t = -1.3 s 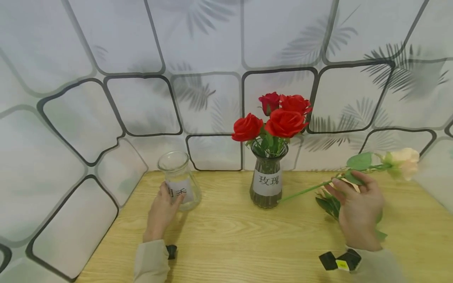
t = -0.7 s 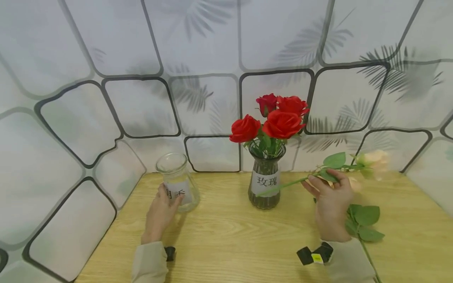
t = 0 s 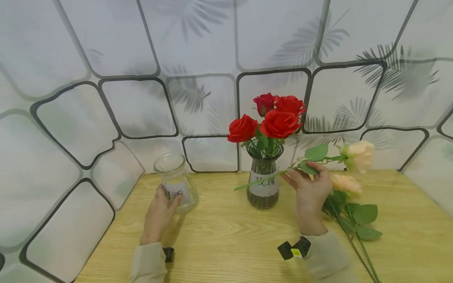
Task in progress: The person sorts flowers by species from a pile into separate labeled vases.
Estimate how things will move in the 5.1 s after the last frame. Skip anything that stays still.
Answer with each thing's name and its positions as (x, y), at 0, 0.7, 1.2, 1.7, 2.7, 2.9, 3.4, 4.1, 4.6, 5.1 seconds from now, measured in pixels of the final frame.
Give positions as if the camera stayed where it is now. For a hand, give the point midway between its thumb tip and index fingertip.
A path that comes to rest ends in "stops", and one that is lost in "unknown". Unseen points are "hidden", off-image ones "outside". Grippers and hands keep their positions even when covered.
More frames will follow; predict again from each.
peach rose with long green stem: (316, 161) (305, 161) (284, 156) (279, 147) (235, 126) (228, 126) (213, 130) (192, 141) (190, 145) (190, 145)
right hand: (295, 166) (277, 162) (255, 161) (247, 153) (210, 138) (206, 138) (197, 144) (182, 159) (197, 164) (212, 171)

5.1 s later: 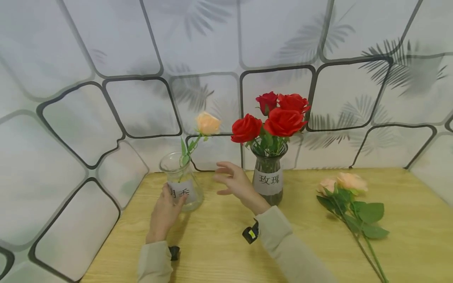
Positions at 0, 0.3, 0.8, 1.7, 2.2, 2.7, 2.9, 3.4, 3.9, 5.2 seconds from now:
right hand: (216, 170) (227, 172) (240, 175) (264, 180) (273, 182) (289, 185) (297, 185) (314, 188) (333, 193) (353, 222)

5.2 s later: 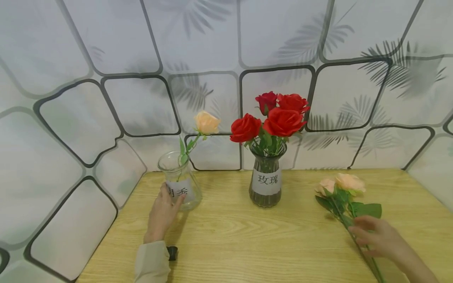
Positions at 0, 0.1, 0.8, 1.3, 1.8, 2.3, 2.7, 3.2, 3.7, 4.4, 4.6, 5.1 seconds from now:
peach rose with dark stem: (337, 209) (337, 209) (341, 212) (353, 196) (376, 187) (363, 195) (357, 197) (351, 200) (338, 195) (317, 180) (311, 179) (301, 179)
right hand: (351, 223) (349, 224) (352, 230) (361, 212) (367, 197) (357, 202) (352, 201) (349, 201) (343, 193) (310, 180) (303, 180) (290, 179)

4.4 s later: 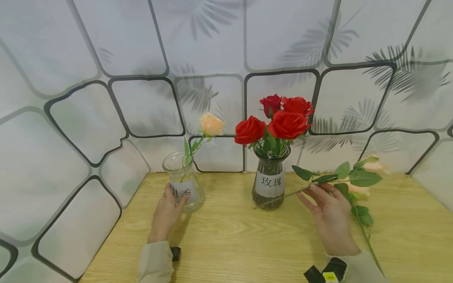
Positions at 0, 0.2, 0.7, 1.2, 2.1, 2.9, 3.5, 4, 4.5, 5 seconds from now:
peach rose with dark stem: (328, 180) (321, 179) (310, 179) (291, 177) (272, 172) (253, 166) (235, 161) (206, 148) (187, 161) (186, 161)
right hand: (314, 183) (307, 183) (294, 182) (276, 181) (254, 173) (234, 164) (217, 156) (195, 154) (196, 166) (215, 173)

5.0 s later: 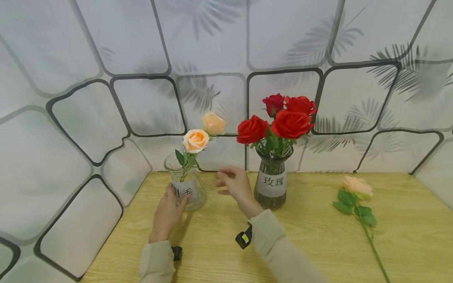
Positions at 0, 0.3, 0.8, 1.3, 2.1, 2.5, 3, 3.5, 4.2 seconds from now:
right hand: (217, 173) (227, 175) (243, 186) (257, 190) (290, 198) (308, 198) (332, 202) (354, 209) (373, 215)

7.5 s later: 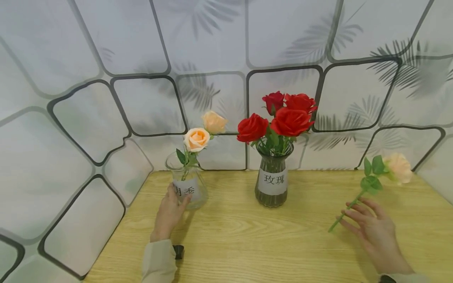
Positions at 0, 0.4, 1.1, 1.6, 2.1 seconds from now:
peach rose with bright green stem: (367, 187) (361, 186) (341, 181) (326, 180) (314, 174)
right hand: (353, 203) (344, 202) (314, 195) (297, 192) (287, 189)

